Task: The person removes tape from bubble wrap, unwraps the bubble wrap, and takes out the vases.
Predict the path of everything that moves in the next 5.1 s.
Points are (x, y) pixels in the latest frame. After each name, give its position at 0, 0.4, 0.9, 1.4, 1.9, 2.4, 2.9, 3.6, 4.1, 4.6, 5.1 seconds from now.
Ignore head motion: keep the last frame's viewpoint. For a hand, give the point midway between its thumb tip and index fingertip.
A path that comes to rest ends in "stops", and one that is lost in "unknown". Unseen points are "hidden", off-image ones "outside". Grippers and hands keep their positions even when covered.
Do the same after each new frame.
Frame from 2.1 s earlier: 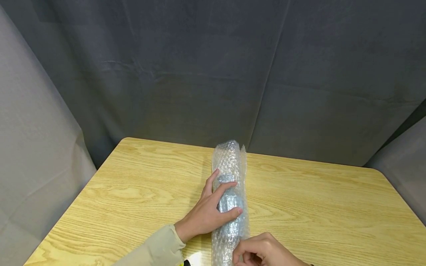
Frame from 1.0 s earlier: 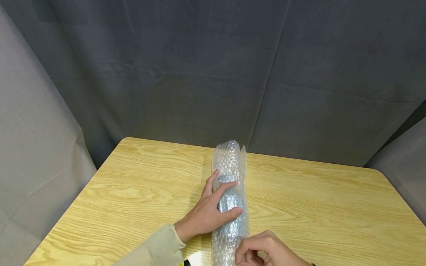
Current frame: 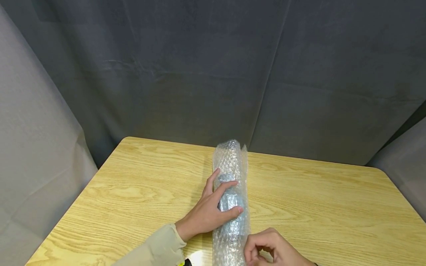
strip of clear tape: (247, 260) (249, 259) (256, 259) (259, 256) (271, 243) (282, 237) (279, 242) hidden hidden hidden hidden
right hand: (254, 256) (257, 255) (265, 254) (267, 249) (278, 234) (294, 225) (287, 217) (260, 220) (254, 216) (251, 217) (253, 222)

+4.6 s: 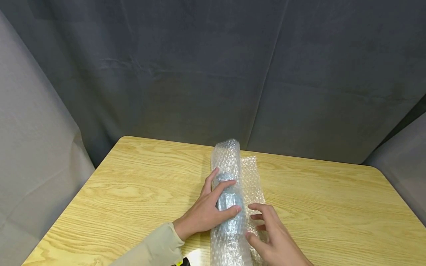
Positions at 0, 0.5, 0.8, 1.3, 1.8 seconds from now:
right hand: (250, 216) (251, 221) (249, 222) (249, 229) (243, 227)

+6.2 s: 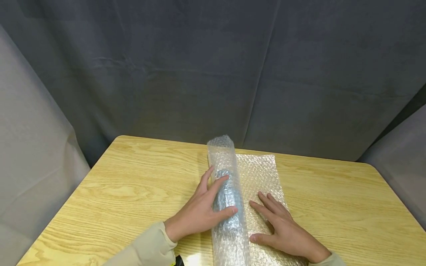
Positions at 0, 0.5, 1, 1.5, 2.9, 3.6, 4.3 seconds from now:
small blue vase: (228, 203) (228, 203) (227, 203) (225, 203) (218, 204) stops
left hand: (238, 188) (242, 195) (239, 195) (236, 194) (223, 196) (218, 197) (212, 198)

